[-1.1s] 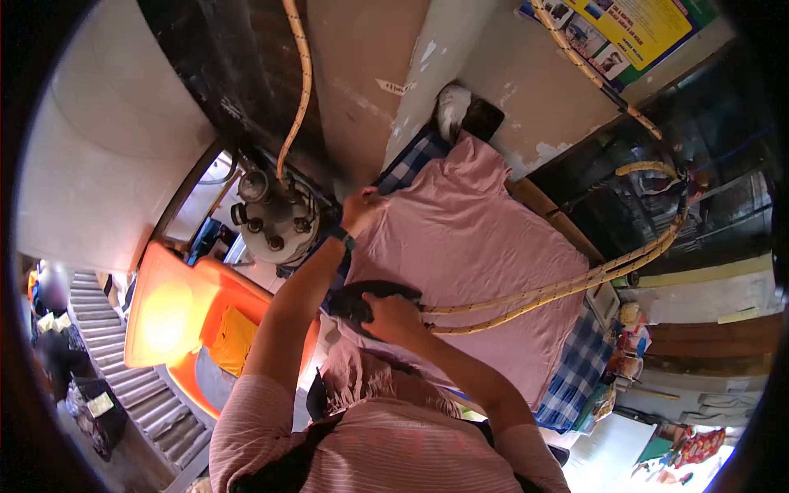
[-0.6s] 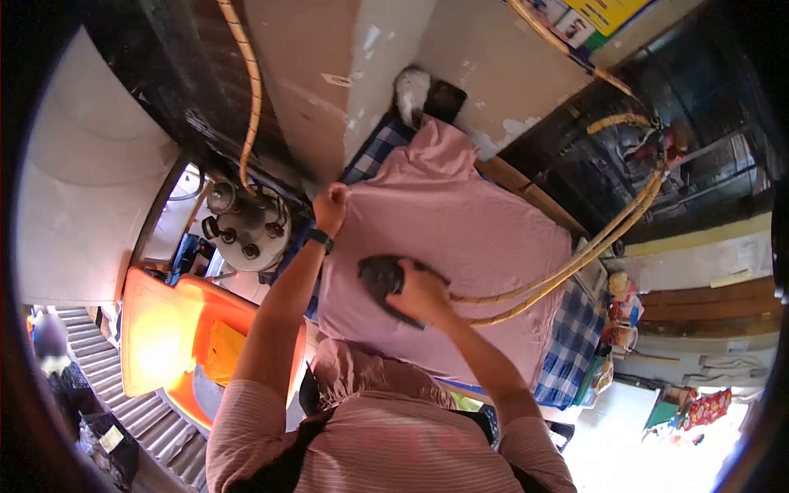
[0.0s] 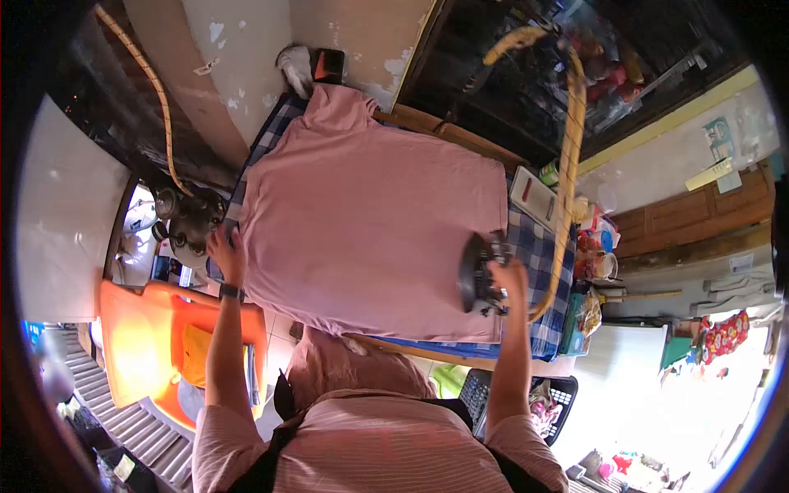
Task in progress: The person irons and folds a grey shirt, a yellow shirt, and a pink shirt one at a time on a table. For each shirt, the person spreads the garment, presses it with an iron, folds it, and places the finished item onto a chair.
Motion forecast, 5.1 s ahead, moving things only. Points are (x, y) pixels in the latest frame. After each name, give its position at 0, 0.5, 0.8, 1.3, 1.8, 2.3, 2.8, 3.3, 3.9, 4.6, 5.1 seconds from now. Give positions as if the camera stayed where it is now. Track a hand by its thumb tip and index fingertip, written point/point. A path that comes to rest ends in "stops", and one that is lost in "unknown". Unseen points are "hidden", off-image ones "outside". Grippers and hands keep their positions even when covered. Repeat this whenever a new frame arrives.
pink t-shirt: (372, 228) (372, 228) (372, 228) (372, 228) (377, 245) (371, 207) (375, 198) (374, 234) (359, 235) (351, 222) (363, 234)
black steam iron: (483, 274) (395, 278) (319, 245) (509, 252) (546, 260) stops
left hand: (234, 228)/(222, 220) (239, 270)/(238, 274) (234, 269)/(231, 273) (234, 292)/(238, 291) (285, 363)/(284, 363) (218, 185)/(239, 190) (253, 213)/(245, 210) (238, 256)/(231, 253) (272, 269)/(258, 240) (268, 238)/(288, 236) (254, 191)/(250, 186)
right hand: (489, 260)/(495, 267) (396, 273)/(408, 255) (311, 235)/(322, 219) (516, 236)/(518, 245) (500, 343)/(501, 327) (525, 244)/(516, 247) (507, 247)/(513, 242) (502, 297)/(501, 282) (458, 281)/(461, 268) (322, 241)/(316, 230) (378, 268)/(371, 248)

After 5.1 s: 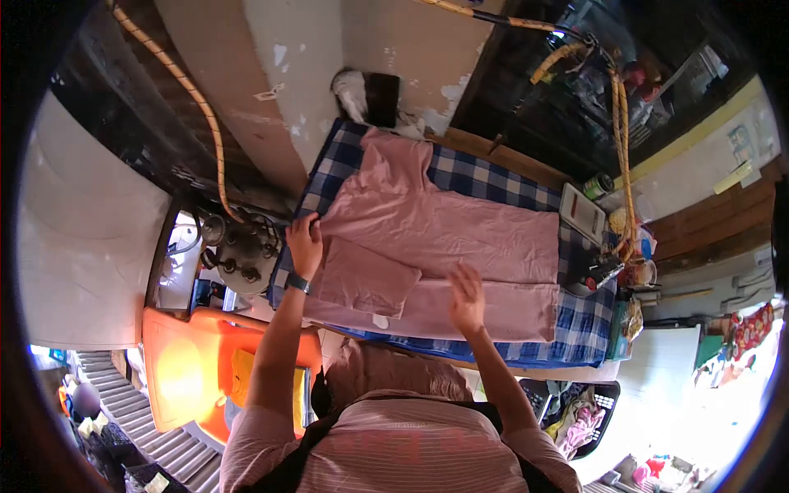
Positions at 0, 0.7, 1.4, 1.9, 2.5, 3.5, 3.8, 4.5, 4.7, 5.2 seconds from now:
black steam iron: (592, 275) (592, 275) (592, 275) (587, 276) (548, 286) (462, 247) (493, 240) (350, 207) (405, 221) (576, 260)
left hand: (322, 220)/(316, 214) (432, 195)/(438, 184) (451, 253)/(463, 240) (431, 276)/(427, 261) (320, 292)/(304, 286) (327, 212)/(317, 206) (348, 172)/(340, 174) (289, 246)/(283, 250) (284, 251)/(276, 250) (360, 280)/(340, 262)
right hand: (451, 291)/(445, 272) (556, 226)/(562, 222) (586, 245)/(594, 231) (601, 283)/(591, 259) (557, 271)/(562, 275) (459, 237)/(467, 225) (496, 235)/(501, 221) (339, 195)/(354, 187) (397, 208)/(411, 199) (578, 244)/(582, 251)

